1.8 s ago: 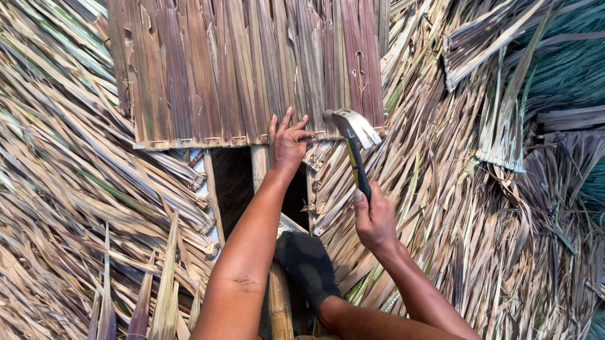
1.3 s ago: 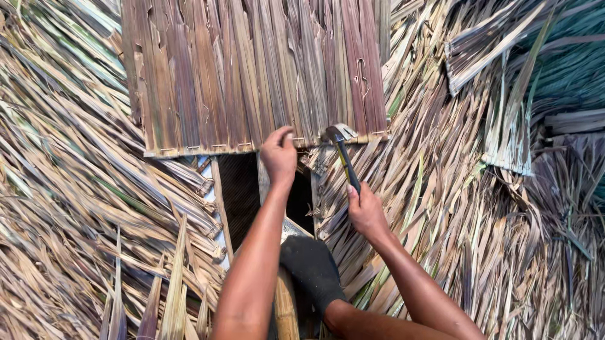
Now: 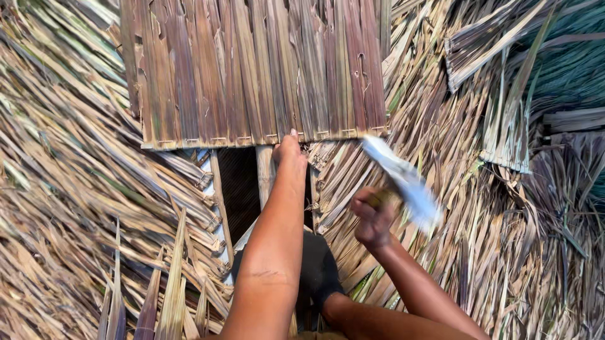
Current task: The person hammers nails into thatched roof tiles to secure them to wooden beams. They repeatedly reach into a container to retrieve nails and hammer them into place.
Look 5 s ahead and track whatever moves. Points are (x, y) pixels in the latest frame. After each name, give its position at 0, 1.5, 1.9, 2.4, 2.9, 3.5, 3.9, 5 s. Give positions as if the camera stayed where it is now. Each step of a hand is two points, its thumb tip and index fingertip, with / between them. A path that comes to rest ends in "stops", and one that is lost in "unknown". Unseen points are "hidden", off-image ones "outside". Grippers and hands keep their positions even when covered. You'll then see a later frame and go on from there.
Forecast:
claw hammer with black and yellow handle: (392, 187) hidden outside outside hidden (223, 163) (224, 158) (235, 158)
left hand: (293, 132)/(290, 136) outside outside outside outside (193, 149)/(192, 144) (208, 148)/(208, 146) (188, 137)/(188, 140)
right hand: (359, 193)/(356, 192) outside outside outside unknown

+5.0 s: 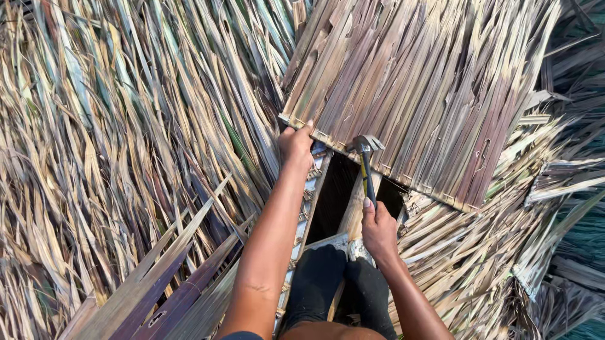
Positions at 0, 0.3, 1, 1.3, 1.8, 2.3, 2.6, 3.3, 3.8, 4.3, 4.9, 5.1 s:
claw hammer with black and yellow handle: (366, 170) (366, 171) (419, 139) (369, 157) (334, 151) hidden outside outside outside outside hidden hidden
stitched palm-leaf thatch panel: (161, 293) (161, 293) (161, 293) (161, 293) (161, 293) (161, 293) (161, 293) (161, 293) (161, 293) (188, 284) (38, 105) outside
left hand: (310, 124)/(307, 127) (306, 121)/(301, 121) (300, 125)/(299, 129) (301, 125)/(299, 128) (291, 157)/(294, 147) outside outside outside outside outside outside outside
right hand: (367, 199)/(368, 217) (369, 198)/(374, 213) (394, 196)/(383, 200) (369, 187)/(368, 202) (346, 183)/(356, 202) unknown

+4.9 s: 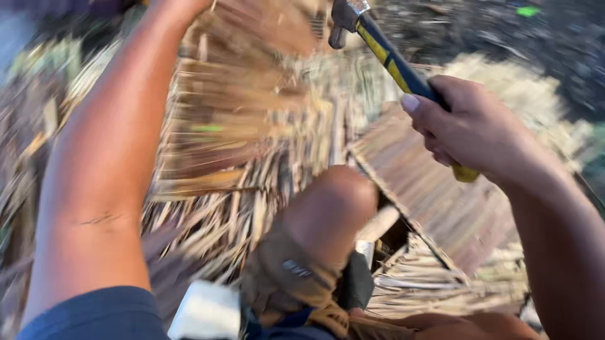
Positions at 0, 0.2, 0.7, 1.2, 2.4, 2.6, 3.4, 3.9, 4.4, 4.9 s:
claw hammer with black and yellow handle: (392, 64) (521, 102) (454, 240) (465, 261) (470, 306) (411, 247) (420, 243) (419, 247) (428, 269) (420, 264)
stitched palm-leaf thatch panel: (246, 85) (427, 77) (431, 171) (427, 177) (415, 174) (414, 158) (415, 164) (407, 164) (408, 172) (415, 169)
left hand: (208, 22)/(202, 18) outside (392, 184)/(393, 184) (399, 192)/(397, 189) (388, 183)/(387, 181) (399, 166)/(398, 165) (391, 168)/(392, 167) (385, 173)/(385, 172) stops
right hand: (402, 105)/(422, 129) (513, 135)/(514, 155) (447, 254)/(442, 262) (453, 278)/(444, 281) (443, 283)/(432, 283) (416, 262)/(411, 274) (422, 254)/(417, 269) (414, 261)/(407, 274) (417, 274)/(409, 287) (418, 278)/(409, 289)

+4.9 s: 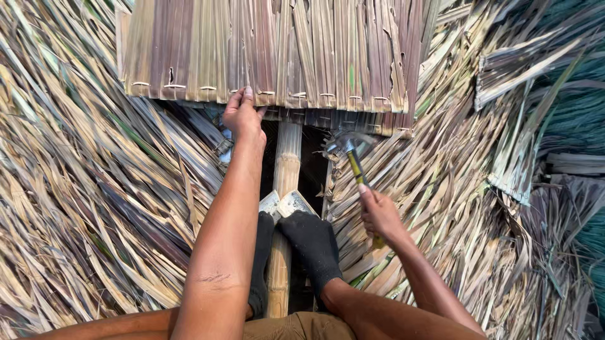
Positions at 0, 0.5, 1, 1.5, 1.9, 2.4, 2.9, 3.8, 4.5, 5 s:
claw hammer with black and yellow handle: (356, 170) (342, 187) (383, 145) (366, 160) (368, 162) (368, 151) (366, 166) (365, 164) (365, 161) (355, 167)
stitched palm-leaf thatch panel: (269, 47) (266, 46) (278, 65) (288, 66) (294, 61) stops
left hand: (247, 88)/(247, 86) (244, 91)/(244, 89) (254, 123)/(252, 121) (265, 121)/(265, 119) (275, 140)/(272, 139) (323, 139)/(328, 134) (336, 139)/(340, 136) (326, 150)/(329, 143) (316, 129)/(312, 134) (317, 130)/(316, 140)
right hand: (364, 188)/(363, 207) (345, 208)/(352, 219) (378, 168)/(383, 182) (368, 175)/(375, 192) (370, 178)/(374, 195) (372, 181)/(377, 193) (376, 190)/(372, 203) (369, 186)/(370, 200) (371, 184)/(373, 201) (362, 190)/(360, 199)

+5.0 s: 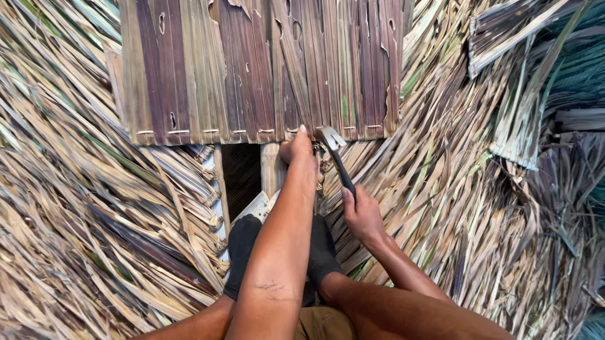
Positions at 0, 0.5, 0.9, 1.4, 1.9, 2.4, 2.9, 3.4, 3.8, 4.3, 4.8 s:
claw hammer with black and yellow handle: (339, 165) (353, 149) (356, 160) (385, 177) (342, 159) (356, 152) hidden outside outside hidden (238, 155)
right hand: (347, 189)/(348, 197) (357, 191)/(355, 197) (356, 191)/(354, 198) (369, 192)/(365, 190) (351, 178)/(360, 190) (365, 187)/(369, 204) unknown

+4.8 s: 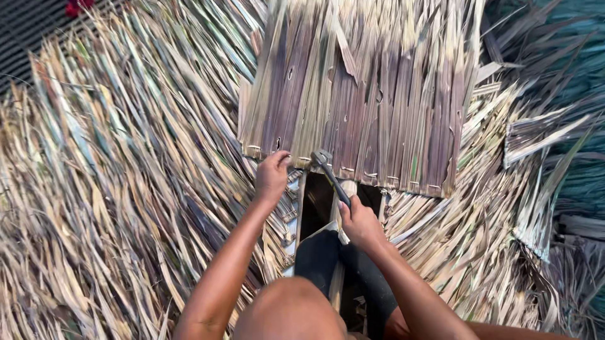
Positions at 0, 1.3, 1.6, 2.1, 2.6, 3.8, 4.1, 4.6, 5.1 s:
claw hammer with black and yellow handle: (334, 181) (341, 178) (341, 175) (339, 177) (353, 177) (327, 170) (331, 171) (333, 180) (354, 290)
left hand: (287, 159)/(288, 154) (269, 158)/(260, 156) (267, 145)/(263, 144) (267, 145)/(262, 146) (260, 141)/(258, 143) (267, 140)/(262, 141) (265, 140)/(261, 138) (270, 178)/(273, 170) (224, 233)/(231, 219)
right hand: (341, 202)/(351, 205) (346, 198)/(350, 216) (348, 197)/(353, 213) (346, 199)/(351, 213) (346, 188)/(343, 189) (339, 182)/(349, 188) (339, 180)/(353, 182) (354, 201)/(372, 197) (389, 333)/(420, 318)

